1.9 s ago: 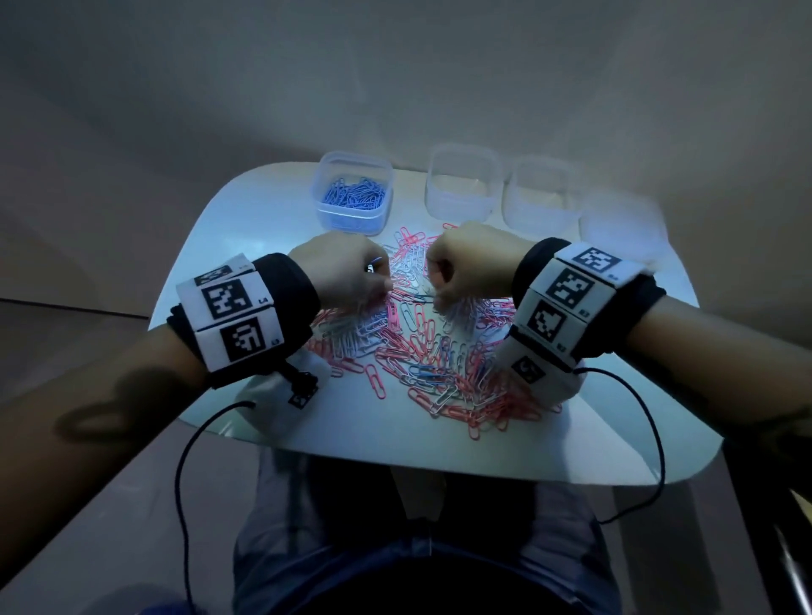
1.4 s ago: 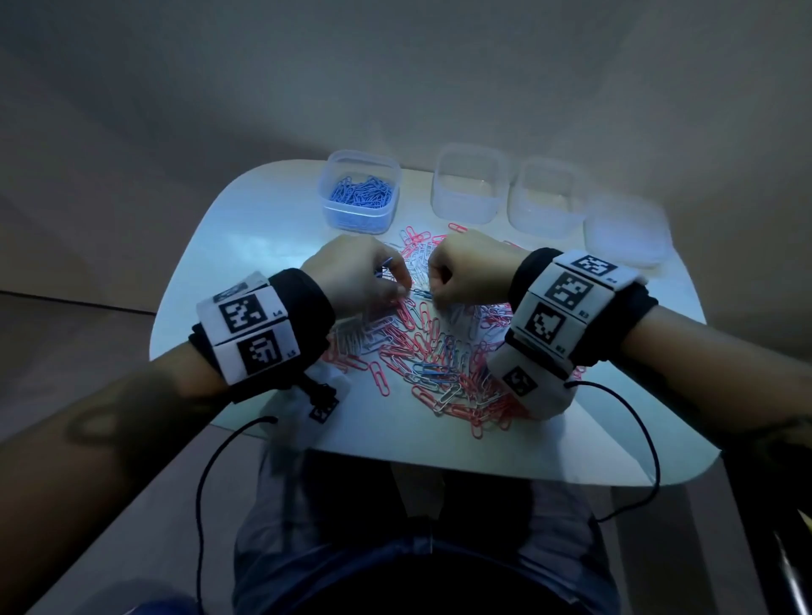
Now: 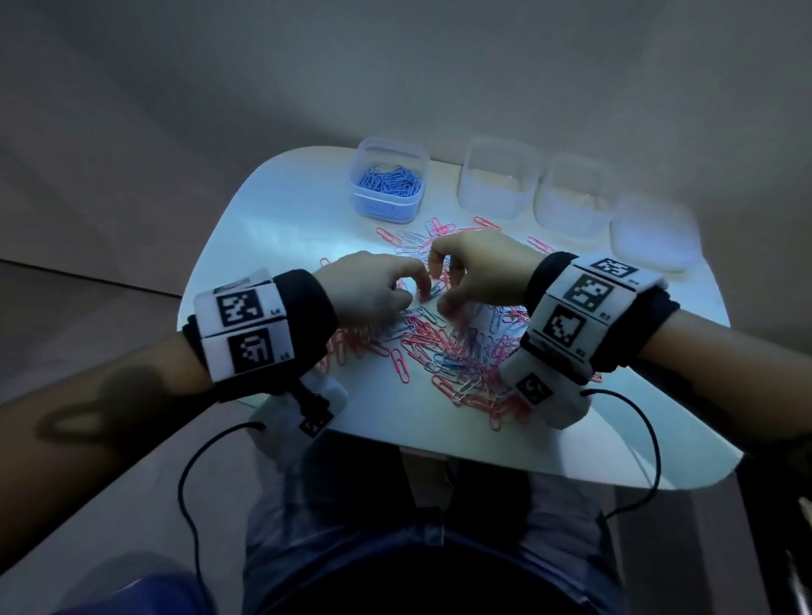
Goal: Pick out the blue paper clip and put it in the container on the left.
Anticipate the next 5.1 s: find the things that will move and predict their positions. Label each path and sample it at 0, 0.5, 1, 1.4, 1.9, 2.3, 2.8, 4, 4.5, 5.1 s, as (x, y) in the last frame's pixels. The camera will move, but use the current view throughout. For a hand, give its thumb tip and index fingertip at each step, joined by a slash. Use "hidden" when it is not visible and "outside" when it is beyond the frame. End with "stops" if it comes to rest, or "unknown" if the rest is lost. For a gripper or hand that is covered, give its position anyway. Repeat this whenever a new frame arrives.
bunch of blue paper clips: hidden (344, 253) (392, 259) hidden hidden hidden hidden hidden hidden (412, 311)
blue paper clip: hidden hidden hidden hidden hidden hidden hidden (476, 322) (478, 314) (418, 295)
left hand: (406, 287)/(428, 286) (369, 222)/(379, 216) (381, 210)/(426, 206) (472, 333)/(455, 355) (465, 373)/(461, 339) (481, 372)/(471, 352) (470, 365)/(461, 357) (479, 328)/(453, 340) (459, 330)/(452, 327) (446, 259)/(463, 275)
right hand: (434, 312)/(432, 278) (434, 274)/(450, 281) (396, 250)/(412, 253) (458, 372)/(450, 354) (494, 352)/(496, 309) (493, 329)/(503, 301) (501, 316)/(521, 316) (497, 325)/(496, 316) (486, 300)/(494, 316) (412, 284)/(422, 285)

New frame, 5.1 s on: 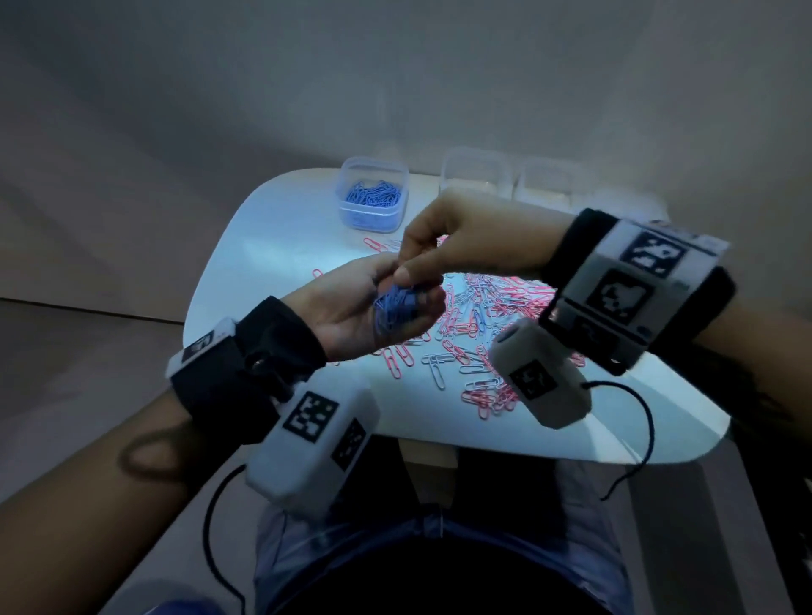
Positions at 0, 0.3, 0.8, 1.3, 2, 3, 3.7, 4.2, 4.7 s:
bunch of blue paper clips: (395, 307) (405, 291) hidden hidden hidden hidden hidden (487, 336) (456, 326)
blue paper clip: hidden hidden hidden hidden hidden hidden (512, 300) (486, 321) hidden
left hand: (423, 258)/(437, 271) (442, 247)/(435, 273) (452, 316)/(440, 316) (470, 301)/(460, 292) (507, 368)/(528, 350) (478, 325)/(474, 329) (484, 272)/(480, 295) (510, 287)/(532, 297) (449, 264)/(439, 303)
right hand: (392, 282)/(401, 282) (465, 251)/(467, 250) (487, 321)/(493, 311) (480, 308)/(499, 302) (545, 351)/(511, 334) (563, 339)/(535, 329) (507, 285)/(520, 288) (481, 313)/(497, 311) (572, 327)/(575, 291)

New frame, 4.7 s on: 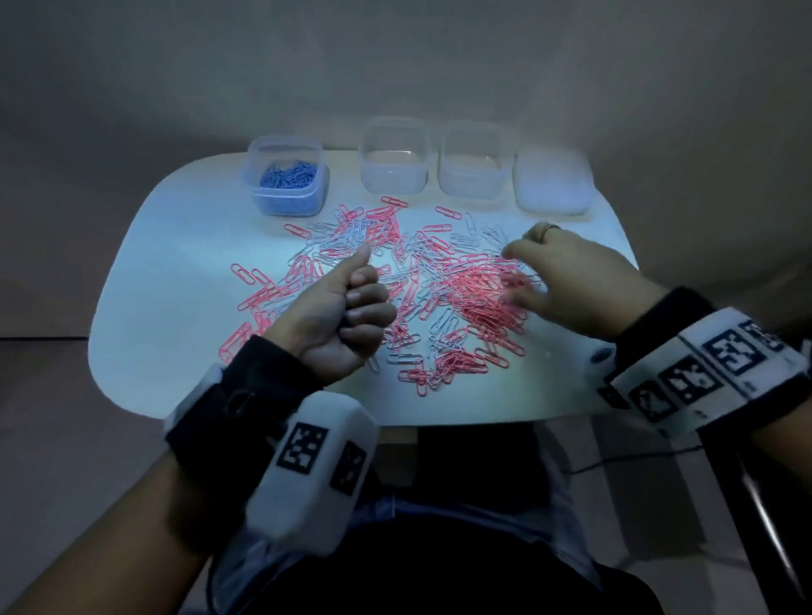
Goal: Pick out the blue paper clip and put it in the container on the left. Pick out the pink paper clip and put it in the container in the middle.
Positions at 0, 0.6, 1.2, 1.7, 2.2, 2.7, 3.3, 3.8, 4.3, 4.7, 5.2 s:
bunch of blue paper clips: (380, 304) (341, 296) (248, 320) (163, 342) (198, 231) (226, 148) (281, 175) hidden hidden hidden hidden
right hand: (502, 290)/(504, 254) (486, 337)/(468, 251) (434, 354)/(444, 257) (364, 369)/(344, 284) (299, 201)/(288, 167) (296, 195)/(318, 203) (297, 195)/(312, 200) (300, 186)/(316, 189) (403, 168)/(401, 175) (420, 235)/(405, 195) (379, 246)/(366, 209)

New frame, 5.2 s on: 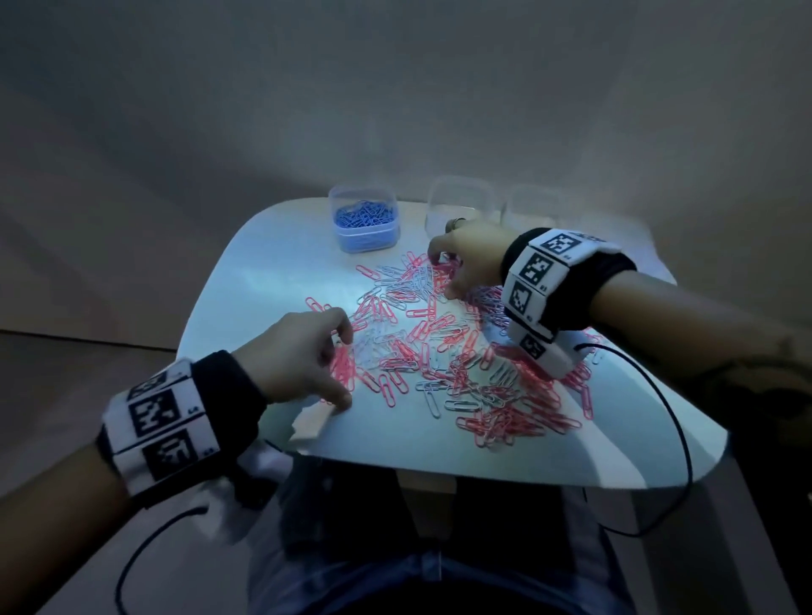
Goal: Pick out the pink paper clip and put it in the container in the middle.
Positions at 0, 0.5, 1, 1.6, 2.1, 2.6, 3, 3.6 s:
bunch of pink paper clips: (443, 270) (452, 276) (433, 256) (397, 280) (409, 284) (397, 296) (290, 309) (292, 325)
left hand: (357, 403)/(352, 344) (395, 328)/(377, 310) (365, 227)/(435, 238) (368, 242)/(419, 215) (383, 244)/(427, 221) (377, 251)/(416, 232) (271, 269)/(294, 247) (284, 285)/(284, 276)
right hand: (443, 295)/(431, 258) (451, 288)/(445, 273) (430, 268)/(414, 256) (409, 269)/(414, 268) (430, 261)/(424, 266) (437, 241)/(457, 239) (478, 276)/(476, 264) (409, 270)/(425, 263)

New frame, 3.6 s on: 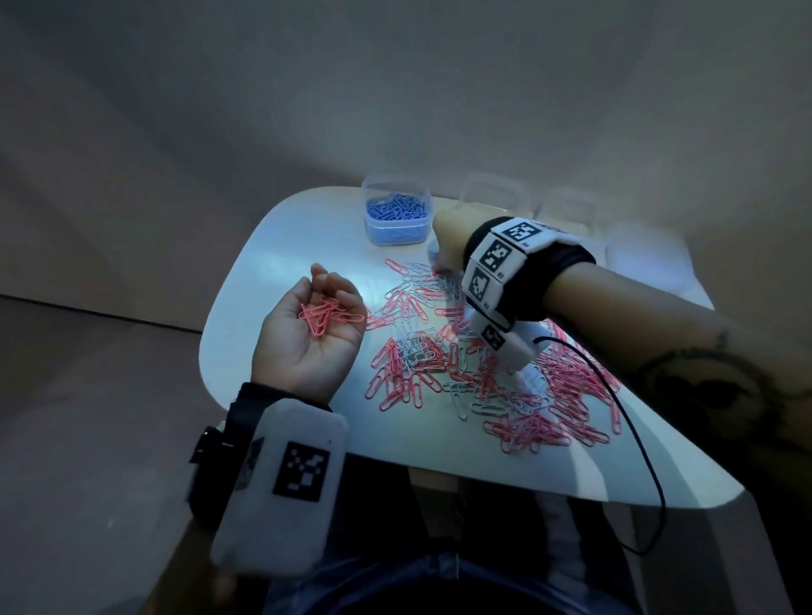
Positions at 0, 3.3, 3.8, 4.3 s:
bunch of pink paper clips: (325, 316) hidden hidden (287, 318)
right hand: (439, 268)/(456, 262) (363, 318)/(348, 296) (363, 314)/(372, 303) (382, 299)/(381, 298)

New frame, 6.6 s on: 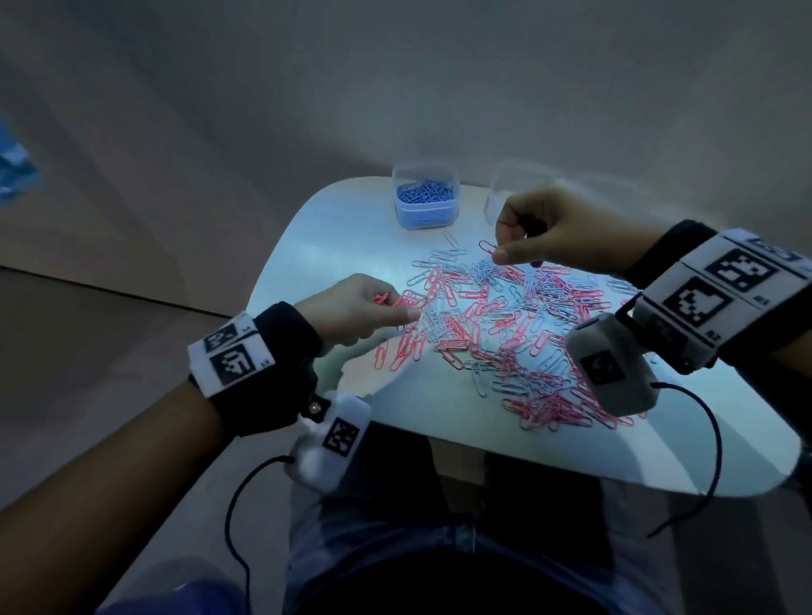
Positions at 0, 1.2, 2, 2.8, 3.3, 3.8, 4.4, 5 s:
bunch of pink paper clips: (384, 299) (485, 216) (458, 179) (508, 213) (489, 143) (493, 150) (544, 214) (526, 199)
clear plastic container: (523, 193) (523, 193) (497, 211) (518, 215) (518, 215) (532, 208) (543, 206) (523, 201)
left hand: (422, 314)/(396, 323) (505, 221)/(496, 231) (474, 181)/(466, 189) (525, 210)/(509, 202) (510, 134)/(513, 127) (524, 130)/(530, 130) (554, 122)/(568, 176) (487, 201)/(476, 195)
right hand: (490, 261)/(502, 253) (521, 178)/(536, 183) (532, 228)/(531, 209) (591, 217)/(590, 209) (552, 222)/(539, 204) (556, 236)/(551, 231) (561, 233)/(555, 236) (567, 211)/(564, 202)

